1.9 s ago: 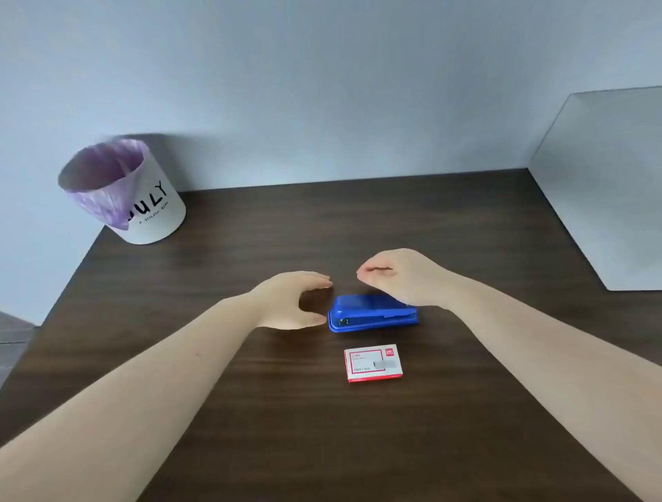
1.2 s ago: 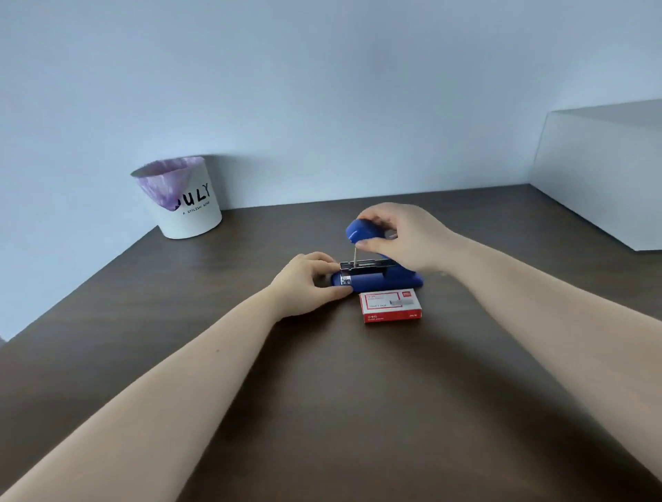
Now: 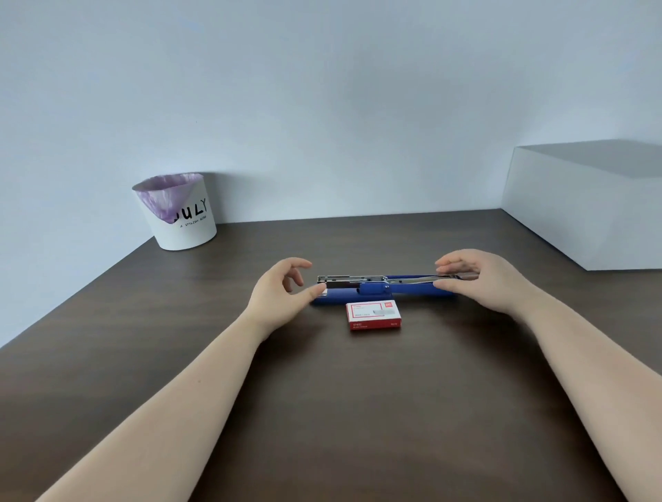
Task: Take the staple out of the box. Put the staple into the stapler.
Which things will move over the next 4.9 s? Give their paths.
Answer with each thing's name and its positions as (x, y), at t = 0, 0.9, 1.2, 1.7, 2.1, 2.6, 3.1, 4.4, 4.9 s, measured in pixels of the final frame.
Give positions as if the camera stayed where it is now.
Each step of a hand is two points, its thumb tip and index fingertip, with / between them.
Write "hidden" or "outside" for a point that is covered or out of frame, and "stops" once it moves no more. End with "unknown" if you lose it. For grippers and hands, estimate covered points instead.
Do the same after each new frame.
red and white staple box: (373, 315) (371, 313) (374, 315) (374, 303) (369, 296) (369, 293) (369, 297) (368, 309) (365, 315)
small strip of metal staples: hidden hidden hidden hidden hidden (399, 305) (408, 308) (409, 289) (394, 292)
left hand: (323, 284)/(314, 265) (376, 328)/(367, 294) (369, 328)/(355, 307) (364, 318)/(360, 289) (354, 306)/(350, 278) (352, 299)/(348, 269) (353, 302)/(351, 274) (351, 318)/(347, 293) (354, 332)/(348, 307)
right hand: (436, 285)/(435, 268) (428, 279)/(427, 272) (416, 269)/(414, 274) (392, 298)/(383, 296) (408, 300)/(398, 292) (406, 303)/(394, 284) (417, 307)/(396, 305) (413, 289)/(410, 294) (400, 293)/(394, 295)

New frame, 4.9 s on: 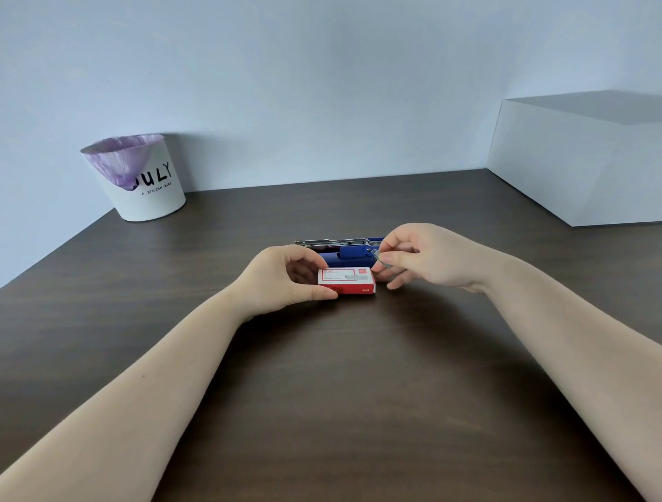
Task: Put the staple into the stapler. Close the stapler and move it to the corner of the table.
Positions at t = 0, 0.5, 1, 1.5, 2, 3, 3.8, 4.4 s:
blue stapler: (350, 252) (350, 252) (339, 254) (337, 256) (339, 255) (348, 253) (332, 248) (333, 251)
small strip of metal staples: (376, 254) (381, 237) (348, 238) (340, 242) hidden hidden hidden hidden
left hand: (334, 298)/(328, 272) (333, 280)/(327, 264) (303, 259)/(300, 232) (309, 267)/(304, 235) (307, 267)/(304, 236) (305, 267)/(300, 234) (303, 265)/(300, 239) (301, 266)/(287, 245)
right hand: (382, 255)/(376, 257) (390, 233)/(382, 237) (354, 233)/(349, 237) (347, 235)/(342, 239) (364, 237)/(370, 251) (400, 258)/(407, 253) (324, 232)/(313, 208) (336, 243)/(343, 242)

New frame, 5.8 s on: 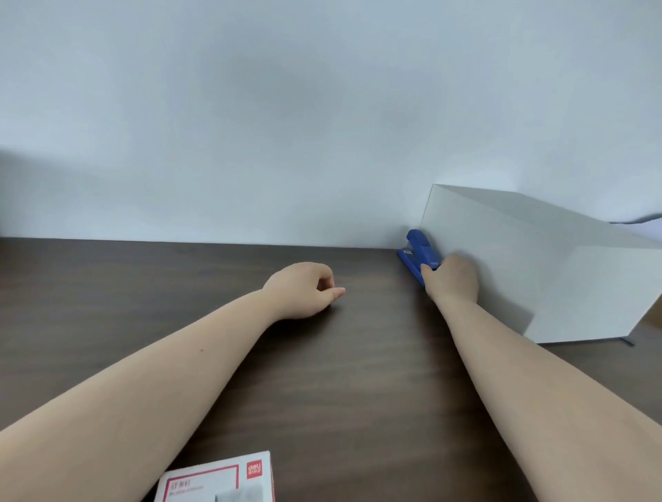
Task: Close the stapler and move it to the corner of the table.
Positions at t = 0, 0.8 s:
right hand: (431, 268)/(438, 275) (425, 261)/(431, 262)

